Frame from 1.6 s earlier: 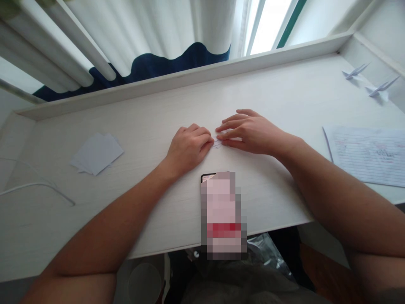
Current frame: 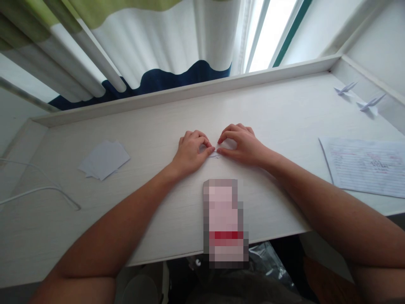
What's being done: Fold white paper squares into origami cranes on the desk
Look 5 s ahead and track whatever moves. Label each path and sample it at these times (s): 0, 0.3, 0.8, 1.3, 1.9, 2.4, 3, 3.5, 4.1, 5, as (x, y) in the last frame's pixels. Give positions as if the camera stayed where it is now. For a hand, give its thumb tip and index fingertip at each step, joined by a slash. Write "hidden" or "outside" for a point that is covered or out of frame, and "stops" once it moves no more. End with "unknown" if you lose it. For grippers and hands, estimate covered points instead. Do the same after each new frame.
partly folded white paper crane: (215, 152) (213, 150) (210, 149) (210, 148) (212, 146) (212, 146) (215, 141) (216, 144) stops
left hand: (213, 148)/(210, 150) (209, 145)/(208, 148) (204, 147)/(208, 146) (205, 145)/(208, 145) (206, 143)/(206, 142) (209, 147)/(209, 145) (210, 143)/(210, 144) (212, 145)/(215, 147) (214, 155)/(217, 157) (214, 149)/(215, 150)
right hand: (218, 149)/(219, 147) (217, 151)/(213, 149) (216, 151)/(213, 154) (216, 151)/(213, 155) (219, 145)/(213, 141) (216, 149)/(214, 147) (216, 144)/(214, 147) (218, 145)/(217, 149) (220, 152)/(218, 156) (219, 147)/(218, 148)

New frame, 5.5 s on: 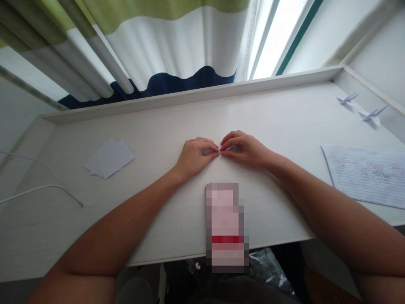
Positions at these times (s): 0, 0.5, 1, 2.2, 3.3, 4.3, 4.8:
left hand: (218, 153)/(220, 155) (216, 155)/(217, 159) (213, 148)/(220, 146) (215, 150)/(219, 148) (215, 150)/(218, 147) (216, 151)/(219, 151) (216, 151)/(218, 151)

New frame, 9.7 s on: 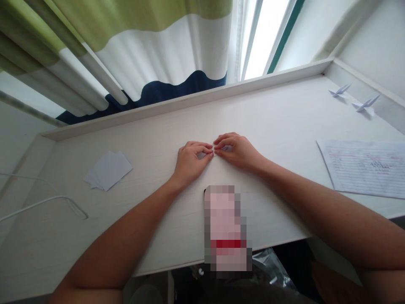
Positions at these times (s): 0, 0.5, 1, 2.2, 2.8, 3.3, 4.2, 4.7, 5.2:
left hand: (212, 153)/(214, 155) (214, 154)/(214, 155) (212, 153)/(211, 147) (216, 151)/(211, 155) (216, 151)/(209, 155) (218, 157)/(206, 150) (215, 146)/(210, 149) (218, 151)/(211, 153) (215, 149)/(216, 149)
right hand: (216, 151)/(213, 154) (217, 150)/(213, 153) (218, 153)/(216, 154) (212, 149)/(219, 159) (212, 149)/(221, 147) (212, 148)/(215, 150) (213, 149)/(215, 140) (212, 150)/(215, 146) (213, 148)/(215, 147)

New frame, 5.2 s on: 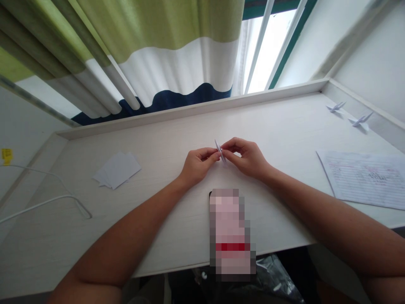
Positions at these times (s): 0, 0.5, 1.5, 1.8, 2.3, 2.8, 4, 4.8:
left hand: (222, 154)/(222, 154) (220, 151)/(216, 151) (218, 149)/(218, 150) (218, 149)/(218, 149) (216, 149)/(218, 151) (217, 150)/(218, 150) (218, 150)/(212, 149) (222, 151)/(214, 145)

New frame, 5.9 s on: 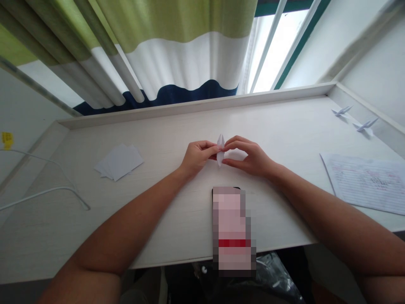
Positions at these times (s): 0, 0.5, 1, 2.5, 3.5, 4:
right hand: (224, 162)/(222, 154) (223, 164)/(222, 155) (223, 160)/(223, 156) (224, 155)/(220, 156) stops

